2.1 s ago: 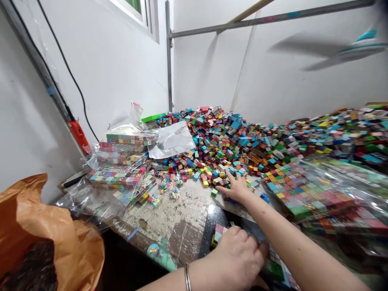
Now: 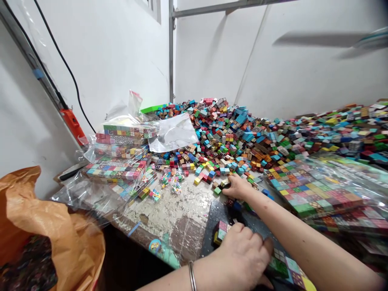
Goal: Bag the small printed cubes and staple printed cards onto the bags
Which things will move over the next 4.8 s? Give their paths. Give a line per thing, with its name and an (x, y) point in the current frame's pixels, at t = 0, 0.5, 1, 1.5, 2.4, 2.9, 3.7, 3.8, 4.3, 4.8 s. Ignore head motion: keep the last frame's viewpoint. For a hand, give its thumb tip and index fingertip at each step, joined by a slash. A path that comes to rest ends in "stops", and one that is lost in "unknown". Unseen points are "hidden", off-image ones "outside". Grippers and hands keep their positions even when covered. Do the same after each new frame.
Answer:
small block of teal and grey printed cubes: (222, 186) (248, 195) (260, 219) (260, 218) (291, 226) (293, 240) (293, 240) (293, 240) (288, 235) (283, 233)
left hand: outside/(265, 244) outside/(271, 240) outside/(275, 242) outside/(275, 242) outside/(283, 242) (285, 288)/(287, 245) (282, 283)/(280, 245) (283, 285)/(281, 246) (281, 285)/(281, 245) (281, 288)/(281, 244)
right hand: (224, 189)/(228, 185) (250, 192)/(256, 189) (278, 227)/(271, 222) (281, 233)/(268, 216) (305, 233)/(294, 231) outside/(309, 270) (298, 281)/(289, 253) (303, 279)/(296, 249) (298, 240)/(289, 235) (299, 247)/(284, 223)

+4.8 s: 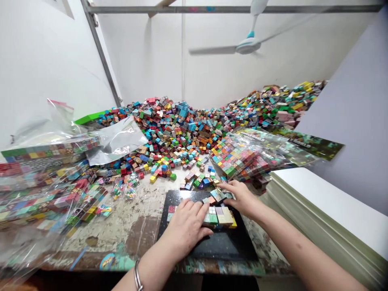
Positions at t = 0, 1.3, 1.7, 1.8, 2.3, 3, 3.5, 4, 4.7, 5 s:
small block of teal and grey printed cubes: (217, 195) (239, 214) (244, 209) (244, 210) (246, 212) hidden hidden (242, 214) stops
pair of orange printed cubes: (211, 200) (211, 200) (211, 200) (211, 200) (211, 200) (211, 200) (222, 208) (235, 217) stops
left hand: (213, 234)/(211, 203) (227, 236)/(222, 204) (224, 228)/(225, 208) (225, 232)/(224, 206) (212, 235)/(211, 204) stops
right hand: (227, 200)/(218, 187) (243, 221)/(238, 205) (247, 217)/(243, 203) (247, 216)/(243, 203) (254, 223)/(251, 208) (219, 202)/(213, 191) (207, 188)/(205, 187) (234, 210)/(235, 208) (239, 213)/(234, 215) (237, 214)/(231, 207)

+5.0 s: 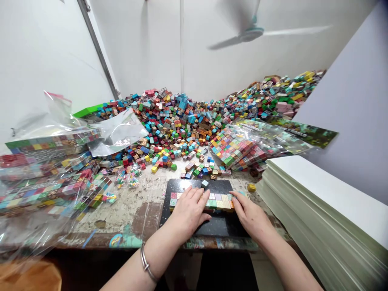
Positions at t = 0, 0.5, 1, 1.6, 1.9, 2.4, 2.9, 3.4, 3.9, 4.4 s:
small block of teal and grey printed cubes: (239, 195) (239, 195) (239, 195) (239, 195) (242, 200) (177, 193) (191, 199) (186, 197) (174, 195) (174, 195)
left hand: (211, 218)/(211, 192) (226, 212)/(219, 191) (231, 213)/(220, 186) (155, 217)/(152, 199) (152, 221)/(150, 205) (171, 219)/(162, 191) (180, 215)/(183, 185) (179, 217)/(168, 183) (176, 218)/(167, 192) (179, 219)/(167, 192)
right hand: (234, 198)/(229, 193) (231, 199)/(227, 193) (229, 199)/(225, 191) (246, 206)/(244, 187) (243, 200)/(243, 192) (184, 196)/(183, 183) (198, 206)/(197, 190) (187, 204)/(187, 190) (195, 194)/(194, 179) (225, 196)/(227, 189)

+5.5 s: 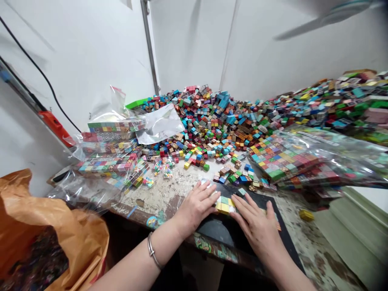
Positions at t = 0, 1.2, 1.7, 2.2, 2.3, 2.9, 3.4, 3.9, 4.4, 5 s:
block of yellow, green and red cubes: hidden hidden hidden hidden hidden (195, 153) (198, 153) (231, 167) (330, 261) (327, 263)
left hand: (217, 209)/(221, 194) (159, 200)/(159, 193) (162, 198)/(162, 194) (162, 197)/(163, 194) (162, 197)/(164, 193) (162, 196)/(163, 194) (161, 197)/(163, 195) (164, 200)/(164, 195) (164, 210)/(164, 202) unknown
right hand: (235, 212)/(230, 198) (227, 171)/(226, 166) (222, 145)/(224, 142) (206, 146)/(209, 141) (204, 151)/(203, 142) (193, 160)/(195, 150) (195, 159)/(198, 151) (228, 178)/(229, 157) (319, 264)/(326, 246) (337, 282)/(347, 264)

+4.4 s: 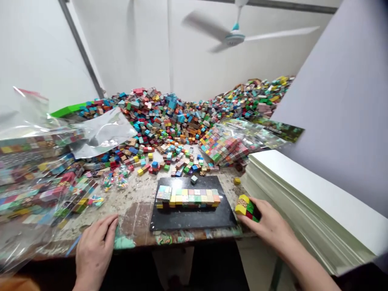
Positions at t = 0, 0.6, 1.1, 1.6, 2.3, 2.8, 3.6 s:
block of yellow, green and red cubes: (247, 208) (247, 210) (244, 209) (240, 208) (241, 200) (242, 200) (238, 196)
right hand: (241, 213)/(246, 199) (252, 220)/(257, 206) (258, 223)/(250, 197) (262, 212)/(233, 196) (242, 206)/(240, 189) (247, 217)/(254, 207) (235, 200)/(240, 194)

